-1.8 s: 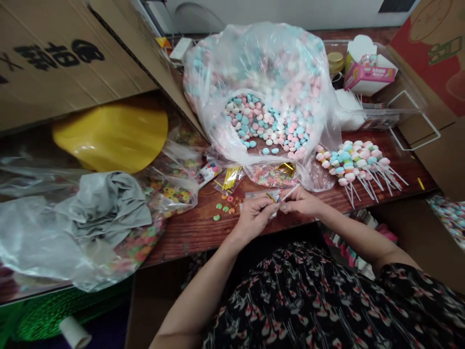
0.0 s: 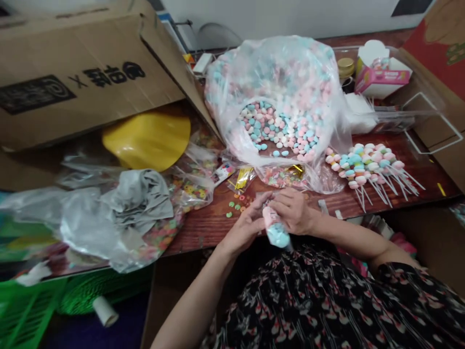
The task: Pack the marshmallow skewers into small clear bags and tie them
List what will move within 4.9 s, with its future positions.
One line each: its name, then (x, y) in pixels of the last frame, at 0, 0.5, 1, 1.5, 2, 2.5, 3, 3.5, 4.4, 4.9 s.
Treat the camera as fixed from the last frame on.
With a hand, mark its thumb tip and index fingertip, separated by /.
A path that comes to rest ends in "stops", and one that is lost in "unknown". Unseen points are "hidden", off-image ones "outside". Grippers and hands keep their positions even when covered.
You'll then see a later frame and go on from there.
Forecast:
bagged marshmallow skewer: (275, 228) (239, 226) (190, 296) hidden hidden hidden hidden hidden hidden hidden
pastel marshmallow skewer: (349, 177) (349, 177) (349, 177) (349, 177) (349, 177) (343, 175) (321, 191) (318, 196) (303, 200) (304, 194)
small clear printed bag: (275, 199) (275, 199) (275, 199) (275, 199) (283, 191) (287, 190) (288, 190) stops
left hand: (268, 216)/(268, 191) (244, 231)/(245, 223) (187, 307)/(187, 297) (286, 207)/(289, 203) (279, 201)/(282, 201) (282, 196)/(282, 200) (278, 199)/(279, 202) stops
right hand: (272, 211)/(272, 211) (241, 224)/(245, 229) (275, 225)/(269, 226) (314, 212)/(309, 213) (355, 187)/(355, 190) (365, 191)/(360, 190) (343, 201)/(340, 205) (341, 205)/(339, 209) (331, 203)/(327, 207) (332, 193)/(327, 195)

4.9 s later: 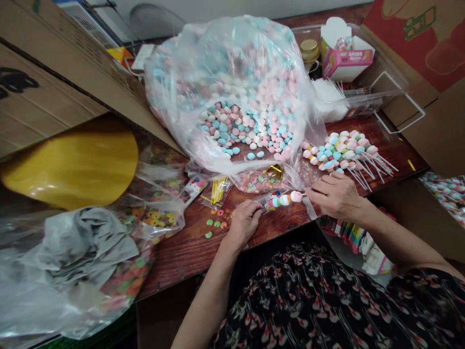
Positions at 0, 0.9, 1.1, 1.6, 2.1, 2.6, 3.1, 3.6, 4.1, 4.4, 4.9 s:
pastel marshmallow skewer: (286, 200) (278, 204) (278, 205) (281, 211) (276, 218) (270, 226) (265, 203) (271, 212) (272, 224) (266, 237) (270, 243)
small clear printed bag: (271, 202) (268, 204) (272, 205) (278, 212) (276, 219) (273, 230) (266, 206) (274, 216) (274, 229) (266, 244) (271, 248)
left hand: (262, 209)/(264, 211) (264, 211)/(265, 198) (269, 213)/(273, 200) (287, 224)/(287, 205) (291, 223)/(302, 200) (277, 211)/(275, 211) (262, 195)/(260, 198) (269, 206)/(272, 200) (272, 204)/(272, 213) (278, 219)/(275, 225) (285, 224)/(284, 231)
right hand: (313, 195)/(309, 197) (302, 201)/(296, 201) (302, 204)/(297, 203) (307, 208)/(299, 207) (287, 222)/(288, 223) (286, 204)/(288, 204) (283, 193)/(281, 180) (278, 201)/(270, 201) (279, 198)/(274, 197) (283, 215)/(269, 216) (286, 218)/(286, 218)

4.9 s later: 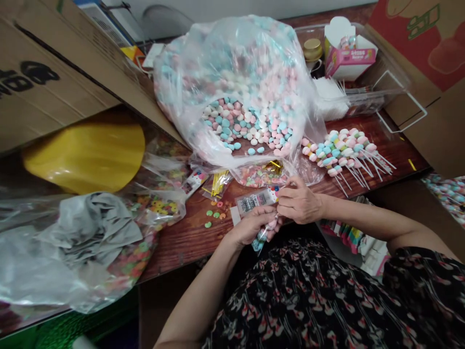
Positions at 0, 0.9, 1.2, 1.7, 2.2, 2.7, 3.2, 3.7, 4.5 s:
pastel marshmallow skewer: (264, 235) (255, 235) (264, 229) (255, 209) (250, 218) (262, 196) (265, 204) (265, 210) (265, 220)
small clear printed bag: (263, 237) (254, 238) (264, 229) (255, 210) (249, 221) (262, 200) (264, 207) (264, 213) (264, 224)
gold twist tie: hidden hidden hidden hidden hidden hidden (275, 165) (270, 193) (263, 197)
left hand: (279, 216)/(278, 223) (271, 216)/(271, 222) (274, 221)/(277, 224) (259, 204)/(261, 210) (251, 199)/(252, 202) (266, 179)/(264, 179) (272, 186)/(270, 184) unknown
right hand: (281, 211)/(282, 211) (276, 210)/(270, 210) (281, 212)/(282, 215) (277, 167)/(275, 169) (269, 162)/(269, 166) (267, 176)/(272, 174) (276, 184)/(278, 187) (273, 196)/(275, 202) (277, 201)/(267, 202)

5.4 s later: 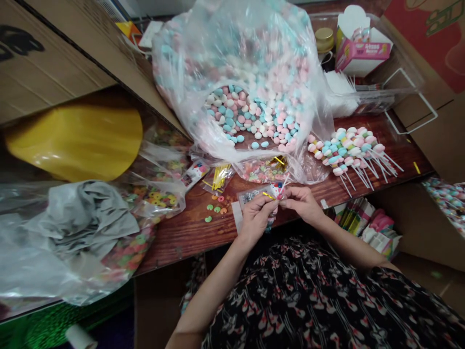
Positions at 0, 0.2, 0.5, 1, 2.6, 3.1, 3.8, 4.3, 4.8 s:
pastel marshmallow skewer: (272, 215) (272, 218) (266, 237) (264, 242) (231, 222) (238, 226) hidden hidden hidden
small clear printed bag: (271, 218) (271, 221) (264, 239) (261, 243) (230, 224) (238, 227) hidden hidden hidden
gold twist tie: (268, 196) (274, 197) (286, 216) hidden hidden hidden hidden hidden hidden
small clear printed bag: (254, 197) (254, 197) (254, 197) (254, 197) (254, 197) (254, 197) (254, 197) (266, 189) (272, 187)
left hand: (278, 202)/(277, 210) (283, 206)/(280, 215) (287, 226)/(283, 228) (287, 241)/(289, 240) (234, 208)/(250, 197) (246, 230)/(247, 220) (256, 224)/(259, 217) (265, 199)/(268, 196) (267, 195)/(267, 196)
right hand: (280, 204)/(283, 205) (283, 208)/(287, 209) (292, 227)/(291, 226) (295, 242)/(291, 241) (252, 207)/(254, 207) (238, 220)/(248, 223) (314, 183)/(309, 186) (341, 180)/(342, 180) (346, 177)/(343, 179)

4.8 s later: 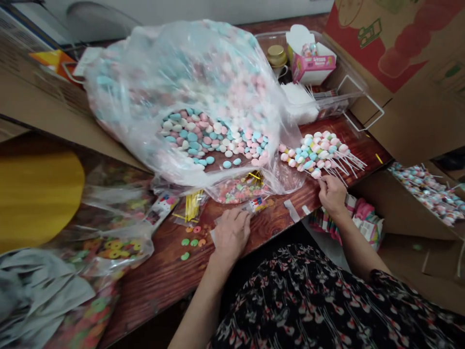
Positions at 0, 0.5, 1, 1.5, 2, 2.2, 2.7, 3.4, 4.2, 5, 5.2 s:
pastel marshmallow skewer: (309, 168) (300, 180) (280, 200) (296, 199) (281, 207) (277, 209) (273, 211) (285, 195) (277, 204) (272, 213) (274, 212)
small clear printed bag: (248, 208) (250, 211) (250, 213) (252, 210) (250, 211) (251, 212) (250, 211) (255, 207) (251, 210) (256, 214) (257, 214)
left hand: (248, 216)/(248, 216) (245, 215)/(245, 221) (246, 216)/(246, 219) (247, 215)/(246, 219) (247, 215)/(245, 220) (248, 216)/(247, 220) (246, 218)/(249, 219) (247, 214)/(247, 212) (245, 218)/(246, 217) (251, 223)/(254, 221) (251, 224)/(253, 224)
right hand: (321, 180)/(319, 182) (318, 191)/(315, 189) (302, 202)/(299, 202) (319, 193)/(317, 197) (300, 206)/(300, 212) (288, 215)/(299, 224) (288, 213)/(295, 219) (304, 198)/(303, 201) (299, 206)/(296, 208) (294, 208)/(290, 210) (295, 206)/(290, 207)

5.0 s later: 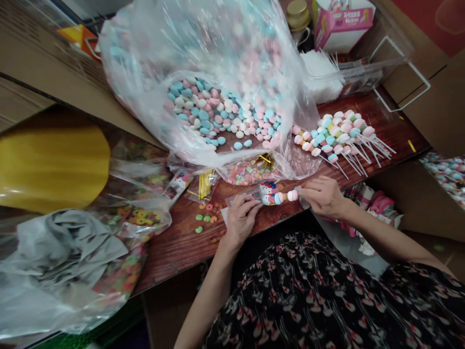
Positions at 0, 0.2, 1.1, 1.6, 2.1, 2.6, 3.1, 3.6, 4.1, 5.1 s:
pastel marshmallow skewer: (280, 198) (283, 196) (278, 200) (277, 201) (271, 205) (269, 206) (267, 206) (265, 198) (259, 207) (260, 214)
small clear printed bag: (264, 197) (266, 197) (267, 202) (267, 203) (263, 207) (263, 207) (260, 208) (263, 199) (253, 209) (257, 216)
left hand: (260, 206)/(262, 204) (259, 207)/(261, 206) (259, 209)/(260, 210) (269, 217)/(266, 199) (272, 213)/(266, 213) (268, 210)/(265, 209) (258, 217)/(258, 210) (272, 219)/(269, 213) (255, 214)/(254, 214) (269, 223)/(261, 223)
right hand: (305, 195)/(300, 196) (306, 193)/(300, 193) (300, 196)/(296, 198) (300, 199)/(296, 200) (293, 204)/(291, 205) (283, 205)/(281, 207) (288, 203)/(281, 204) (267, 212)/(268, 214) (273, 203)/(273, 205) (274, 209)/(273, 211)

